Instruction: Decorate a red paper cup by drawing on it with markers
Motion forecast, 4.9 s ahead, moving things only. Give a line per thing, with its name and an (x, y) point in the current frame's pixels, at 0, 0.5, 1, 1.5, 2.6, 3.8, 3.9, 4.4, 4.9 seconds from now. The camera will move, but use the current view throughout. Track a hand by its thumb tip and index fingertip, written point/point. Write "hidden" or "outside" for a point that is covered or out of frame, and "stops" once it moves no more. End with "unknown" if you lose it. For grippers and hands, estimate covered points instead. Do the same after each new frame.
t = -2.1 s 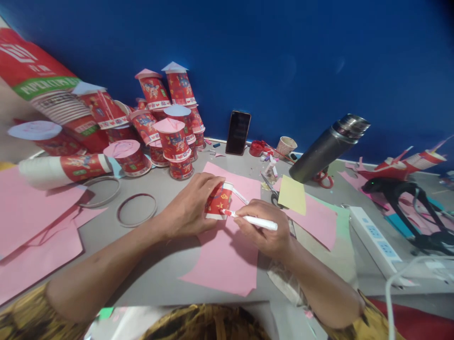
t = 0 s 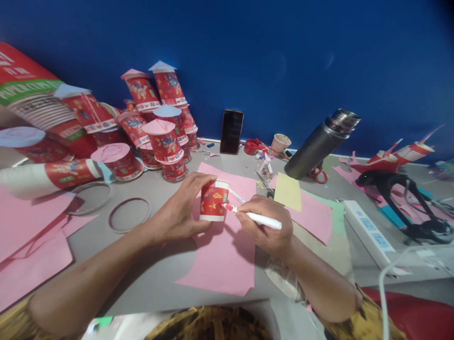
red patterned paper cup: (214, 201) (213, 199) (212, 197) (205, 184) (207, 189) (212, 195) (212, 196) stops
white marker with red tip: (255, 217) (257, 216) (256, 220) (261, 181) (248, 183) stops
white marker with blue end: (237, 196) (237, 196) (237, 196) (237, 196) (251, 188) (255, 197) (251, 202) (243, 211) (242, 213)
left hand: (208, 216)/(217, 182) (206, 212)/(215, 180) (207, 208)/(212, 177) (202, 197)/(201, 164) (203, 204)/(207, 172) (208, 209)/(213, 178) (209, 210)/(215, 178) (212, 212)/(217, 180) (211, 213)/(218, 180)
right hand: (241, 212)/(235, 217) (243, 211)/(238, 216) (240, 216)/(237, 222) (258, 183)/(251, 175) (247, 194)/(243, 186) (249, 198)/(247, 199) (244, 204)/(240, 202) (237, 210)/(230, 211) (236, 213)/(229, 213)

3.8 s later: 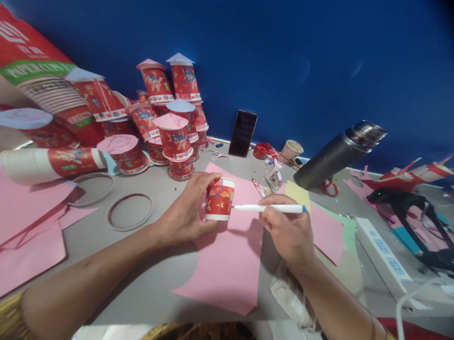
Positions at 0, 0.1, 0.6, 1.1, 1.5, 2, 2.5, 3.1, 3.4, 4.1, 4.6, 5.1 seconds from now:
white marker with blue end: (270, 208) (266, 213) (257, 223) (257, 225) (257, 228) (259, 226) (260, 224) (267, 221) (268, 220) (269, 219) (268, 227) (269, 222)
right hand: (262, 208)/(260, 208) (256, 213)/(252, 211) (249, 220)/(242, 221) (248, 223)/(241, 223) (247, 225)/(241, 225) (250, 224)/(243, 224) (252, 221)/(244, 223) (258, 217)/(252, 220) (260, 216)/(252, 219) (262, 216)/(255, 219) (259, 223)/(253, 229) (262, 220)/(254, 222)

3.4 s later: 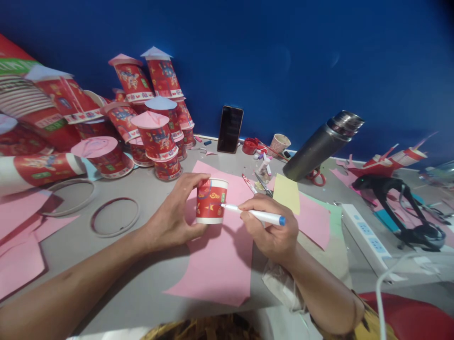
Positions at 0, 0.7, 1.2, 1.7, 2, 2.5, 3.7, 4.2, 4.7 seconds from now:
white marker with blue end: (254, 213) (255, 213) (254, 220) (255, 215) (254, 221) (252, 226) (255, 224) (247, 225) (245, 227)
left hand: (204, 216)/(213, 180) (205, 215)/(212, 180) (203, 212)/(211, 178) (204, 214)/(212, 178) (202, 213)/(210, 178) (203, 214)/(211, 178) (203, 213)/(210, 178) (209, 219)/(220, 186) (209, 220)/(219, 187)
right hand: (245, 210)/(238, 214) (247, 210)/(240, 213) (245, 217)/(238, 223) (247, 214)/(239, 216) (245, 219)/(239, 224) (241, 223)/(234, 226) (243, 221)/(237, 227) (237, 224)/(230, 226) (233, 227)/(228, 231)

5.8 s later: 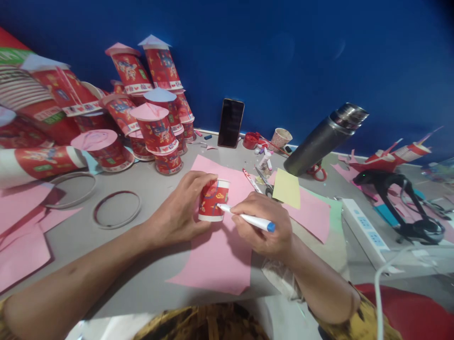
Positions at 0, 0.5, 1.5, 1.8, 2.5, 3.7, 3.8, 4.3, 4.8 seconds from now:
white marker with blue end: (246, 217) (251, 214) (257, 210) (257, 211) (256, 215) (257, 215) (259, 214) (254, 214) (252, 219)
right hand: (235, 215)/(230, 218) (240, 211)/(234, 215) (246, 207)/(240, 212) (245, 208)/(239, 213) (243, 212)/(238, 217) (246, 211)/(241, 216) (249, 209)/(242, 216) (243, 210)/(238, 216) (240, 216)/(236, 225)

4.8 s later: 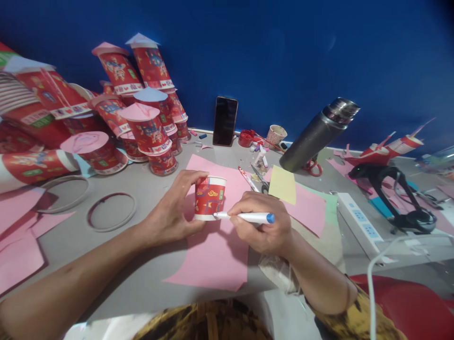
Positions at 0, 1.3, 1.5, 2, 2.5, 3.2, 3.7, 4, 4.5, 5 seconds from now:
red patterned paper cup: (210, 198) (210, 198) (210, 199) (210, 198) (211, 194) (211, 190) (225, 187) (223, 210) (221, 223) (209, 200)
white marker with blue end: (245, 216) (248, 212) (249, 210) (247, 213) (254, 181) (236, 178) hidden hidden hidden (266, 197)
left hand: (202, 213)/(210, 178) (205, 212)/(211, 177) (207, 213)/(212, 178) (204, 213)/(211, 177) (209, 214)/(206, 175) (214, 211)/(201, 172) (205, 208)/(201, 162) (199, 213)/(218, 181) (206, 231)/(229, 196) (198, 213)/(211, 177)
right hand: (233, 214)/(230, 222) (236, 211)/(231, 216) (238, 207)/(232, 212) (235, 211)/(231, 218) (242, 192)/(239, 179) (213, 223)/(226, 170) (251, 189)/(230, 180) (246, 198)/(232, 203) (240, 196)/(225, 194) (254, 197)/(246, 194)

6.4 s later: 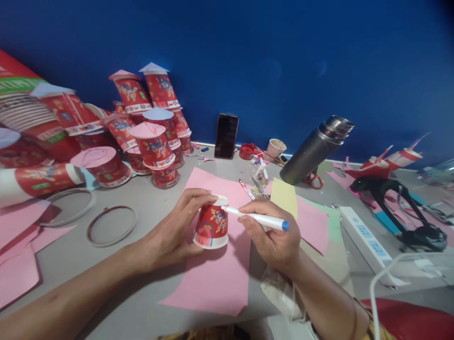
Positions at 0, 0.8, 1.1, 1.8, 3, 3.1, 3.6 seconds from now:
white marker with blue end: (255, 216) (253, 223) (254, 222) (261, 221) (269, 216) stops
right hand: (243, 216)/(239, 215) (242, 220)/(237, 223) (244, 220)/(238, 223) (249, 218)/(244, 220) (257, 213)/(251, 216) stops

